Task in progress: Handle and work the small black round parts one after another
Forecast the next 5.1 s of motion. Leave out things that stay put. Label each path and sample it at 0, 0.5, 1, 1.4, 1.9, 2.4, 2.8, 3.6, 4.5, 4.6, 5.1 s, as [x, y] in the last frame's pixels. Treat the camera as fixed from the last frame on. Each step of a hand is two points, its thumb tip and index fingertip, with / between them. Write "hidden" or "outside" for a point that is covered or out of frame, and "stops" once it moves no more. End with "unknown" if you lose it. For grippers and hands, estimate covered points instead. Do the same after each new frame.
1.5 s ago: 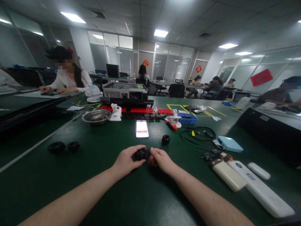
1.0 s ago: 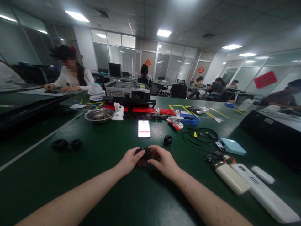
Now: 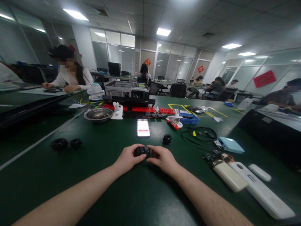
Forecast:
left hand: [145, 155]/[145, 148] [145, 158]/[147, 144] [145, 158]/[147, 146] [146, 158]/[145, 142] [146, 157]/[146, 146] [145, 153]/[145, 144] [145, 161]/[148, 148] [147, 161]/[148, 149] [146, 160]/[148, 147] [146, 160]/[148, 147] [145, 150]/[146, 150]
right hand: [148, 161]/[147, 146] [149, 153]/[149, 156] [151, 151]/[148, 150] [149, 153]/[149, 151] [153, 148]/[152, 140] [149, 156]/[148, 146] [153, 147]/[150, 154] [153, 147]/[151, 154] [152, 146]/[151, 157] [151, 147]/[152, 157] [149, 158]/[147, 145]

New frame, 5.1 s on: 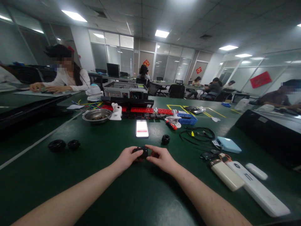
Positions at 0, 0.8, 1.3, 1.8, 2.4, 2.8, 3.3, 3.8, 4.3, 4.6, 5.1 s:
left hand: [144, 150]/[144, 150] [144, 149]/[145, 153] [144, 161]/[146, 148] [143, 156]/[144, 149] [143, 152]/[144, 148] [144, 157]/[144, 147] [144, 154]/[144, 149] [143, 160]/[146, 147] [143, 152]/[144, 152] [144, 159]/[145, 146] [144, 154]/[145, 150]
right hand: [147, 158]/[146, 146] [147, 158]/[147, 147] [149, 148]/[149, 158] [146, 158]/[146, 148] [146, 158]/[145, 152] [150, 152]/[146, 148] [147, 157]/[145, 149] [150, 147]/[150, 157] [147, 161]/[145, 148] [150, 149]/[148, 145] [147, 160]/[146, 148]

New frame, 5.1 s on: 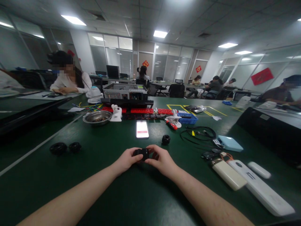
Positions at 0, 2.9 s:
left hand: [144, 155]/[145, 151] [143, 154]/[138, 142]
right hand: [147, 161]/[146, 149] [170, 133]/[165, 138]

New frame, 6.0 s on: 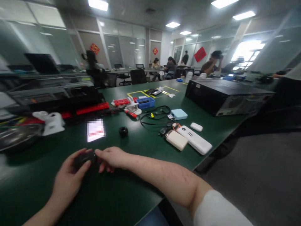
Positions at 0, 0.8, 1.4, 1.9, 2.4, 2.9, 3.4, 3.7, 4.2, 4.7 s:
black round threaded connector: [87, 158] [88, 163] [85, 160] [84, 163] [89, 164] [86, 166] [89, 166] [84, 163] [88, 164] [83, 164]
right hand: [95, 151]/[97, 161] [95, 150]/[98, 161] [93, 155]/[96, 153] [91, 169]/[88, 157] [92, 153]/[97, 162] [90, 172]/[85, 156] [92, 154]/[100, 162] [90, 166]/[86, 155] [94, 152]/[101, 162] [91, 163]/[90, 151]

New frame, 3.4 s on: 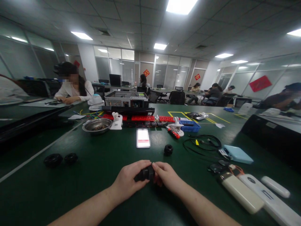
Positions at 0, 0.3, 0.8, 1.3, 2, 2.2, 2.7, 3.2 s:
black round threaded connector: [146, 173] [144, 168] [145, 171] [143, 168] [144, 169] [145, 169] [146, 170] [173, 183]
left hand: [145, 180]/[151, 163] [146, 167]/[149, 164] [147, 178]/[149, 161] [146, 169]/[149, 163] [147, 169]/[150, 164] [147, 172]/[148, 162] [148, 180]/[148, 155] [152, 196]/[151, 166]
right hand: [151, 163]/[152, 173] [150, 175]/[147, 161] [152, 162]/[152, 173] [150, 172]/[148, 159] [149, 176]/[146, 161] [149, 174]/[148, 158] [150, 172]/[146, 163] [174, 190]/[167, 178]

